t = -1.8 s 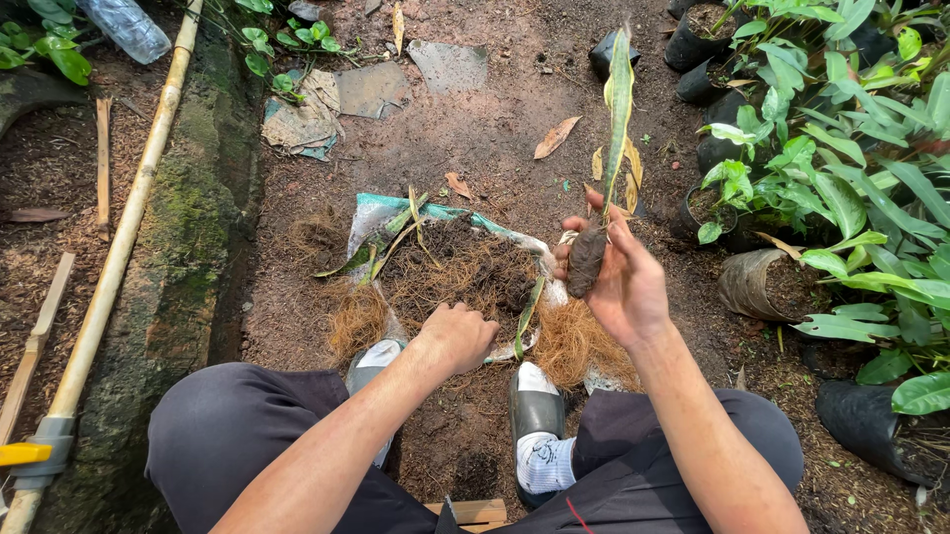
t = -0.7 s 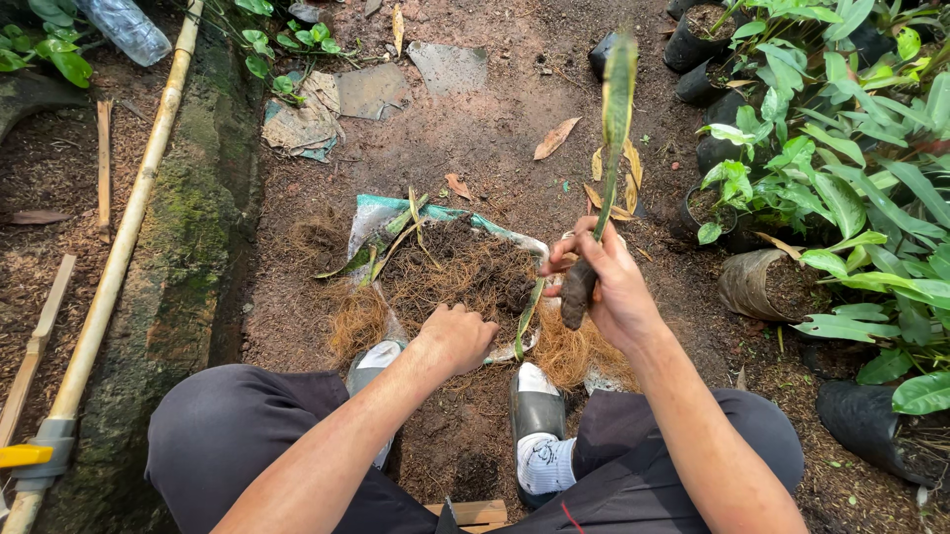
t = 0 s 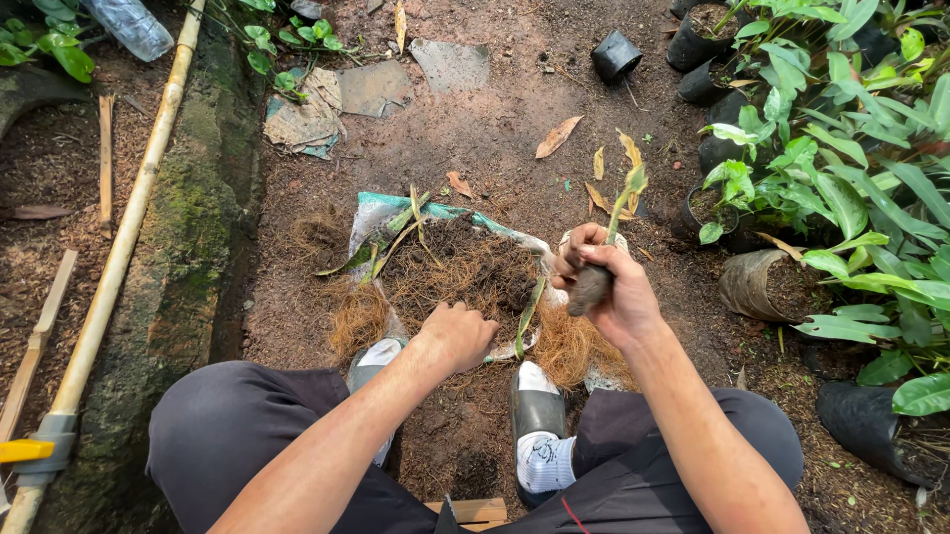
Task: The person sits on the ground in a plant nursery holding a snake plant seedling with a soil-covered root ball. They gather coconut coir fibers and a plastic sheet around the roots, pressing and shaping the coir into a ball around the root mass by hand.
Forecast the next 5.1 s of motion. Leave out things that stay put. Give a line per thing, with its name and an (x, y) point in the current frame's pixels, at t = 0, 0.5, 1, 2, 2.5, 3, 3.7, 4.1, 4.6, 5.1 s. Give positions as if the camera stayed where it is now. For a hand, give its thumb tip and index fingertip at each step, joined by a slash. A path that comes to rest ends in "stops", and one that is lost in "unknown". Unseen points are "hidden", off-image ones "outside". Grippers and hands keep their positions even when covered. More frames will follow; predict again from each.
snake plant seedling with soil root ball: (612, 234) (602, 209) (511, 195) (473, 170) (478, 175) (487, 195) (494, 182) (500, 174) (516, 192) (463, 190)
left hand: (487, 344)/(485, 335) (501, 294)/(486, 280) (526, 242)/(512, 201) (489, 220)/(487, 210) (479, 230)/(493, 194) (498, 260)/(492, 217) (511, 259)/(500, 206) (520, 265)/(513, 226) (516, 255)/(515, 265) (491, 242)/(504, 268)
right hand: (581, 244)/(575, 242) (562, 260)/(571, 209) (550, 217)/(522, 206) (522, 301)/(531, 292) (531, 282)/(524, 273) (527, 272)/(535, 256) (602, 249)/(619, 217) (603, 248)/(593, 235) (596, 253)/(580, 246) (591, 258)/(573, 252)

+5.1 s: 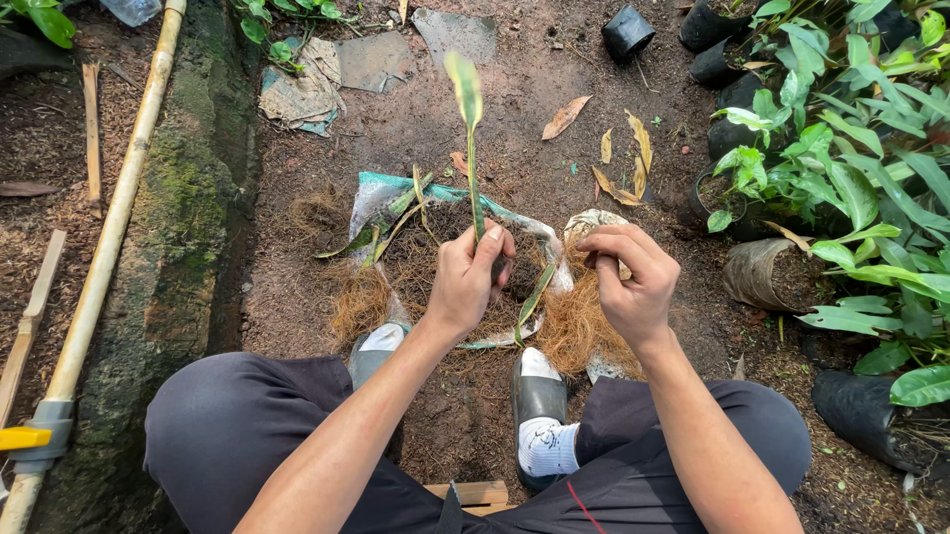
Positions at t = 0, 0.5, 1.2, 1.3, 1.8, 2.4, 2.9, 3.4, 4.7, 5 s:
snake plant seedling with soil root ball: (472, 175) (474, 165) (483, 163) (462, 165) (533, 177) (547, 183) (542, 171) (509, 163) (528, 165) (527, 163)
left hand: (501, 230)/(512, 256) (524, 237)/(503, 224) (504, 236)/(497, 241) (499, 240)/(498, 218) (517, 255)/(512, 231) (520, 263)/(517, 240) (527, 245)/(526, 225) (517, 256)/(508, 203) (535, 246)/(521, 208) (525, 245)/(515, 252)
right hand: (603, 248)/(585, 242) (595, 252)/(579, 245) (593, 244)/(577, 239) (586, 225)/(567, 221) (530, 280)/(520, 251) (510, 289)/(509, 276) (522, 260)/(520, 256) (545, 240)/(544, 224) (616, 206)/(611, 189) (608, 209)/(602, 196)

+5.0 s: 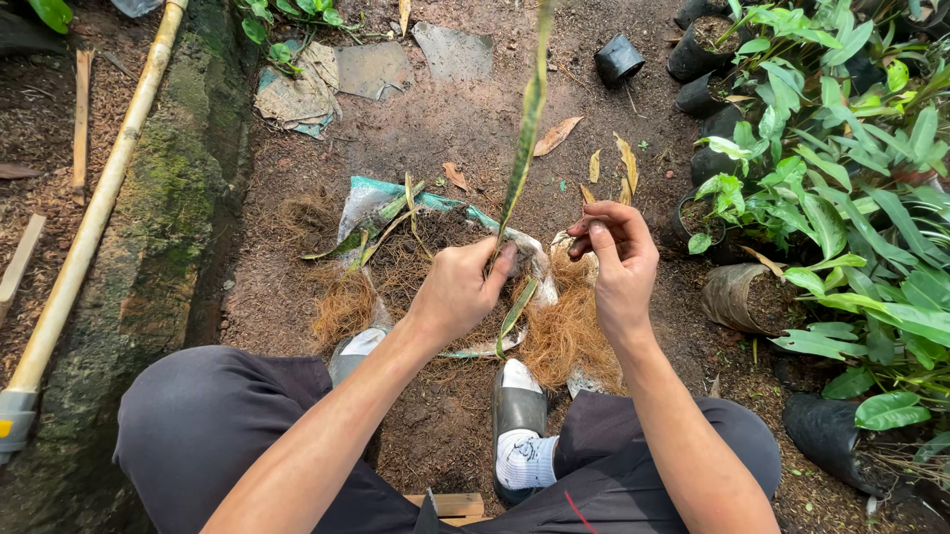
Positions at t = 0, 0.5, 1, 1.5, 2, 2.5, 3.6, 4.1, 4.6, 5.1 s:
snake plant seedling with soil root ball: (518, 175) (471, 166) (469, 164) (539, 184) (536, 182) (530, 173) (509, 179) (519, 180) (512, 174) (520, 174)
left hand: (513, 254)/(502, 261) (516, 253)/(513, 214) (487, 226)/(490, 229) (510, 257)/(509, 248) (505, 259)/(503, 252) (504, 249)/(500, 244) (485, 250)/(504, 228) (494, 255)/(509, 229) (488, 264)/(502, 222) (492, 264)/(506, 222)
right hand: (594, 224)/(589, 211) (588, 229)/(581, 221) (565, 229)/(555, 224) (512, 267)/(528, 269) (507, 272)/(532, 268) (517, 276)/(514, 261) (513, 279)/(510, 266) (504, 278)/(513, 270) (516, 273)/(510, 258) (512, 273)/(513, 261)

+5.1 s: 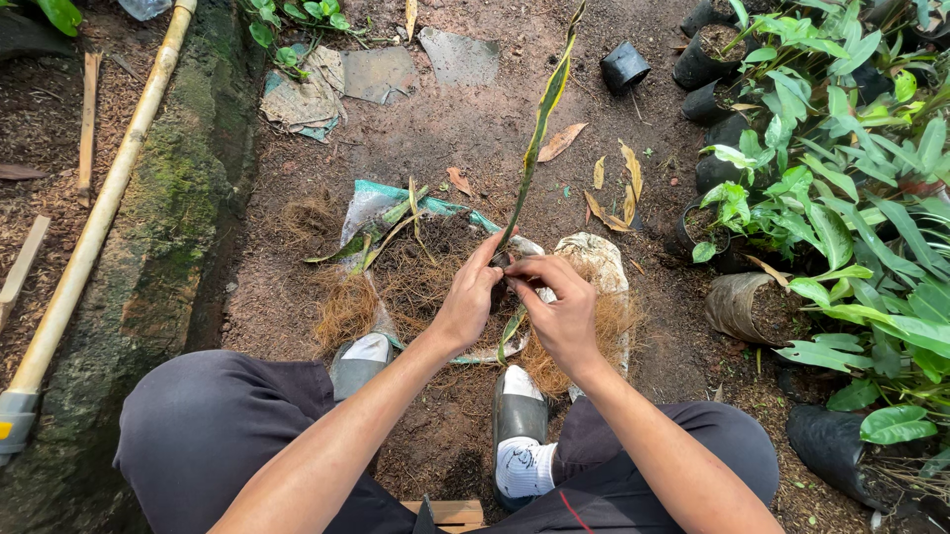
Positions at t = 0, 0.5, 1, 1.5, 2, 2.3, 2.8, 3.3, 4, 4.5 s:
snake plant seedling with soil root ball: (524, 181) (506, 187) (526, 198) (510, 192) (515, 186) (514, 187) (576, 210) (586, 193) (618, 183) (593, 194)
left hand: (494, 271)/(509, 229) (510, 256)/(508, 226) (492, 248)/(524, 244) (492, 243)/(512, 231) (523, 260)/(502, 224) (517, 258)/(516, 249) (501, 297)/(520, 225) (517, 299)/(541, 287) (412, 271)/(415, 265) (452, 307)/(450, 296)
right hand: (514, 280)/(516, 267) (522, 274)/(529, 261) (589, 237)/(591, 225) (587, 238)/(587, 225) (586, 240)/(580, 232) (582, 241)/(576, 234) (497, 277)/(503, 241) (554, 233)/(558, 255) (574, 235)/(561, 231) (560, 254)/(554, 253)

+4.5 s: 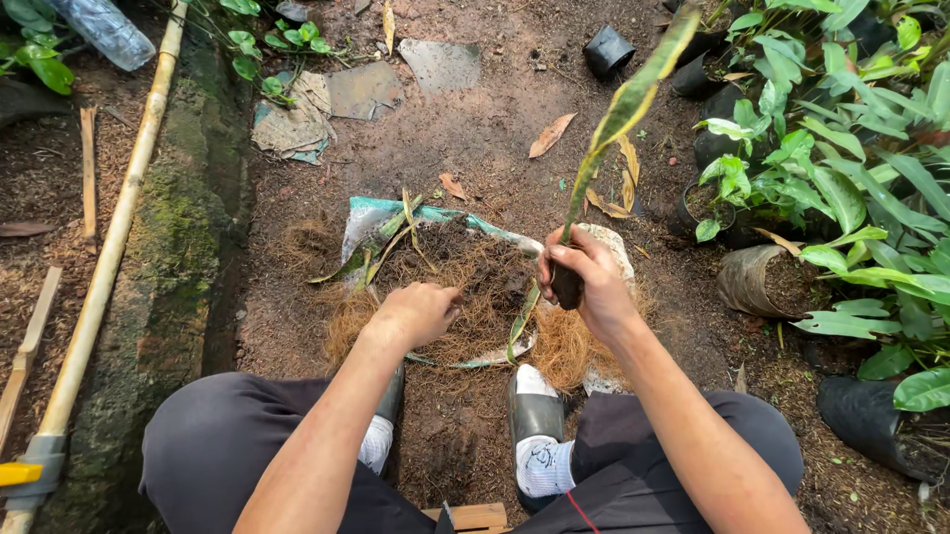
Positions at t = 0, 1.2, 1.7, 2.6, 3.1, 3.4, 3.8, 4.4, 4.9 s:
snake plant seedling with soil root ball: (580, 185) (531, 211) (552, 200) (586, 182) (592, 180) (582, 184) (590, 181) (583, 187) (568, 195)
right hand: (554, 249)/(549, 249) (527, 260)/(525, 258) (538, 256)/(535, 251) (568, 239)/(541, 243) (556, 243)/(536, 222) (562, 240)/(534, 231) (569, 230)/(544, 229) (547, 243)/(536, 245) (539, 250)/(531, 253)

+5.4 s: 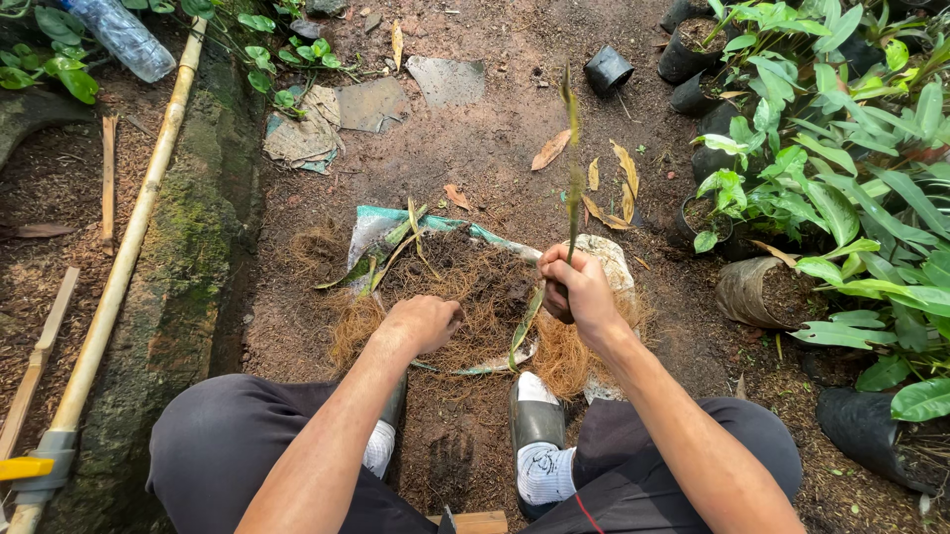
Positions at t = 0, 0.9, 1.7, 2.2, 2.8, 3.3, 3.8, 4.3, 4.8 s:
snake plant seedling with soil root ball: (574, 211) (581, 210) (601, 210) (627, 205) (605, 209) (589, 205) (606, 197) (595, 198) (614, 191)
right hand: (544, 262)/(539, 269) (562, 259)/(556, 251) (575, 242)/(566, 233) (567, 268)/(576, 215) (575, 259)/(571, 254) (560, 249)/(556, 219) (604, 237)/(584, 218) (592, 245)/(576, 192) (594, 237)/(580, 191)

